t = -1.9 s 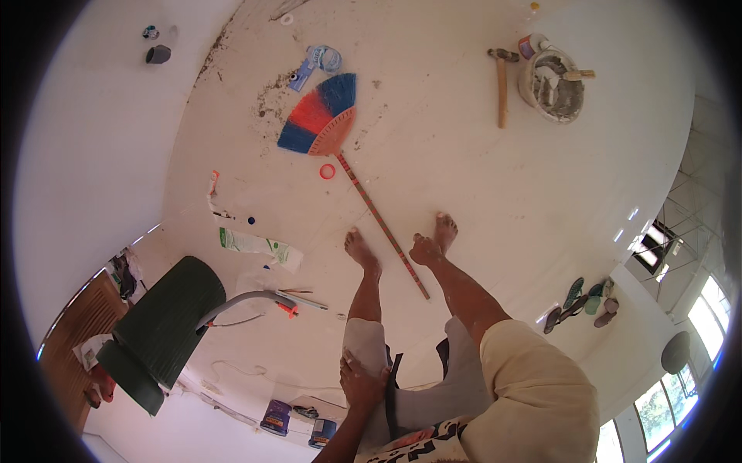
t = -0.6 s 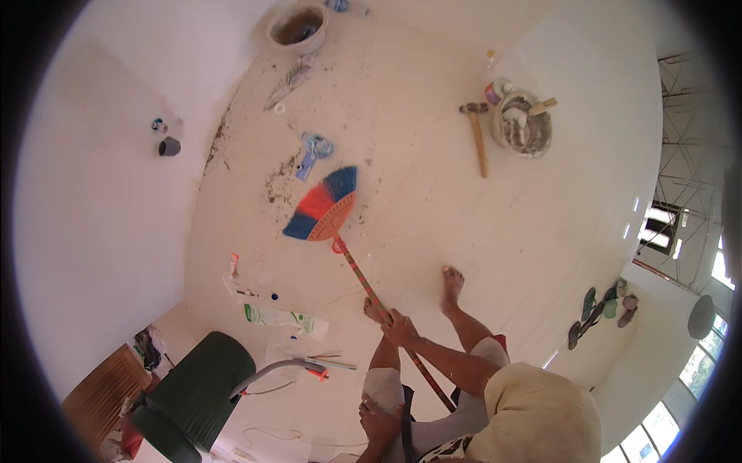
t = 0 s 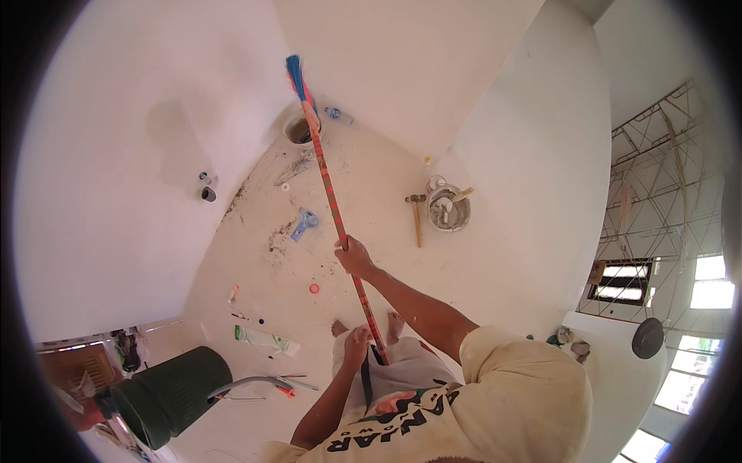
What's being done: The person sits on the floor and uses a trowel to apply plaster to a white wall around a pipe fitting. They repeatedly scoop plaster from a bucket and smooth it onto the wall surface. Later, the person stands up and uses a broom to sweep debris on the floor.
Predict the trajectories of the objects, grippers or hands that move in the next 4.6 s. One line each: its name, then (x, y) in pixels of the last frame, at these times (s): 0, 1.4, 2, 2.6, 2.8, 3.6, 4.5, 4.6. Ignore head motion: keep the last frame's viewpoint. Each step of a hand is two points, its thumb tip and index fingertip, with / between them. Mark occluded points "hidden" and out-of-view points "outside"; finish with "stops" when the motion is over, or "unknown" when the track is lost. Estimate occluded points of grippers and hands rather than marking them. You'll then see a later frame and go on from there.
blue and red broom: (326, 179) (391, 129) (353, 160) (372, 153) (346, 215) (323, 202) (333, 262) (331, 266)
crumpled blue wrapper: (308, 219) (308, 219) (308, 219) (308, 219) (296, 235) (300, 358) stops
clear plastic packet with blue label: (298, 231) (298, 231) (298, 231) (298, 231) (298, 231) (298, 231) (296, 283) (295, 285)
small white tape ring: (285, 186) (285, 186) (285, 186) (285, 186) (285, 186) hidden (281, 275) (282, 277)
left hand: (370, 330)/(369, 331) (293, 284)/(296, 293) (346, 277)/(351, 283) (344, 310)/(350, 316) (345, 318)/(351, 325) (338, 328)/(345, 335) (364, 336)/(371, 336) (364, 336)/(371, 336)
right hand: (338, 250)/(339, 244) (445, 146)/(446, 145) (403, 170)/(405, 166) (410, 170)/(410, 165) (414, 217)/(413, 211) (369, 210)/(370, 204) (377, 247)/(377, 244) (374, 246)/(375, 245)

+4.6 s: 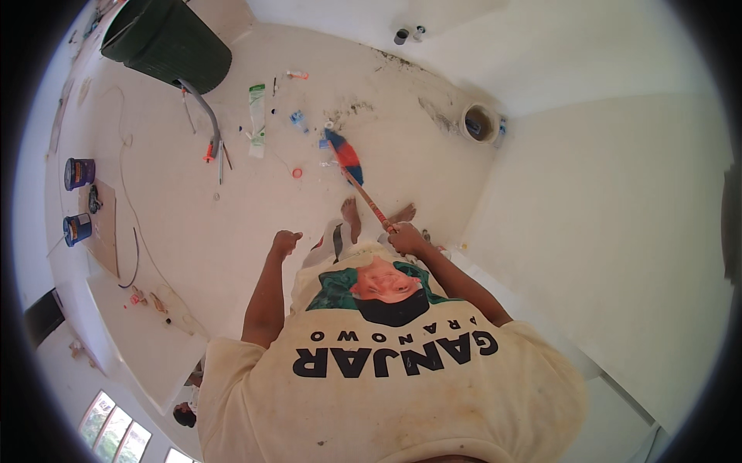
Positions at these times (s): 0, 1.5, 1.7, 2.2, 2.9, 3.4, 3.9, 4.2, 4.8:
blue and red broom: (358, 188) (299, 89) (281, 83) (292, 59) (289, 65) (285, 85) (265, 81) (273, 126) (231, 105)
crumpled blue wrapper: (298, 119) (298, 119) (298, 119) (298, 119) (298, 119) (298, 119) (298, 119) (245, 163) (289, 280)
long green and white package: (257, 119) (257, 119) (257, 119) (257, 119) (257, 119) (257, 119) (257, 119) (228, 174) (215, 174)
clear plastic packet with blue label: (325, 145) (281, 168) stops
small white tape ring: (329, 127) (262, 170) stops
left hand: (298, 233)/(299, 239) (289, 276)/(292, 280) (286, 278)/(290, 283) (293, 251)/(297, 257) (284, 262)/(289, 268) (281, 261)/(286, 266) (287, 265)/(292, 271) (287, 266)/(292, 271) (289, 281)/(294, 288)
right hand: (392, 238)/(392, 235) (351, 128)/(355, 126) (332, 111)/(335, 112) (331, 80)/(333, 79) (328, 93)/(331, 91) (329, 97)/(333, 94) (305, 98)/(309, 95) (331, 131)/(329, 126) (272, 115)/(274, 110)

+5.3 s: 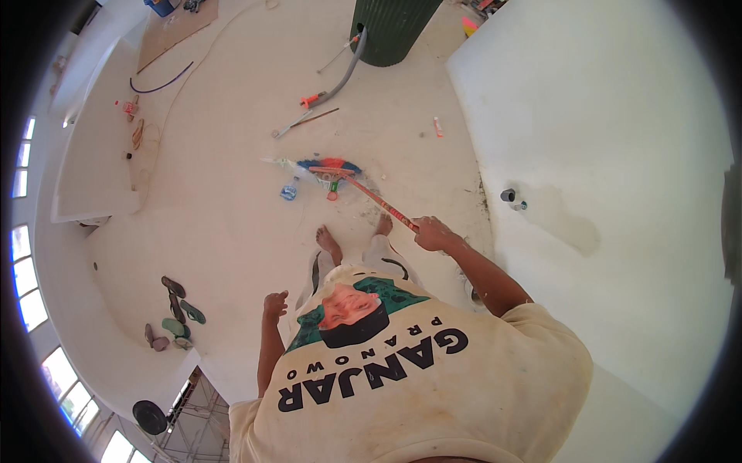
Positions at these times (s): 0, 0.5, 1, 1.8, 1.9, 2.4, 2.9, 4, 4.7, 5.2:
blue and red broom: (359, 186) (371, 145) (327, 190) (361, 226) (355, 225) (403, 224) (340, 255) (311, 256) (332, 224) (344, 234)
long green and white package: (300, 170) (270, 229) stops
clear plastic packet with blue label: (346, 180) (346, 180) (337, 184) (327, 194) (317, 199) (312, 215) (304, 211) (303, 202) (301, 195) (301, 195)
left hand: (286, 291)/(285, 297) (276, 275)/(274, 283) (278, 284)/(278, 292) (286, 276)/(284, 280) (290, 281)/(286, 285) (289, 308)/(287, 310) (263, 307)/(265, 304) (234, 300)/(232, 298) (284, 234)/(283, 229) (295, 213)/(294, 205)
right hand: (419, 234)/(415, 226) (395, 202)/(397, 192) (391, 249)/(388, 233) (397, 276)/(399, 273) (401, 279)/(401, 274) (429, 277)/(431, 271) (366, 301)/(370, 298) (326, 305)/(330, 304) (301, 336)/(316, 325) (287, 339)/(301, 336)

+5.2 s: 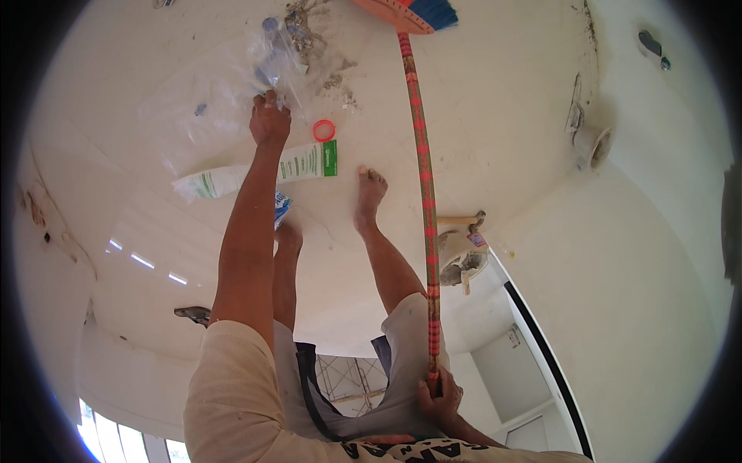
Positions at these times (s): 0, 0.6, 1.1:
blue and red broom: (416, 110) (411, 82) (415, 84)
clear plastic bag: (209, 110) (217, 111) (196, 128)
left hand: (285, 107)/(274, 94) (266, 98)/(263, 88) (239, 97)/(230, 90)
right hand: (419, 385)/(435, 364) (423, 373)/(438, 351) (425, 365)/(438, 343)

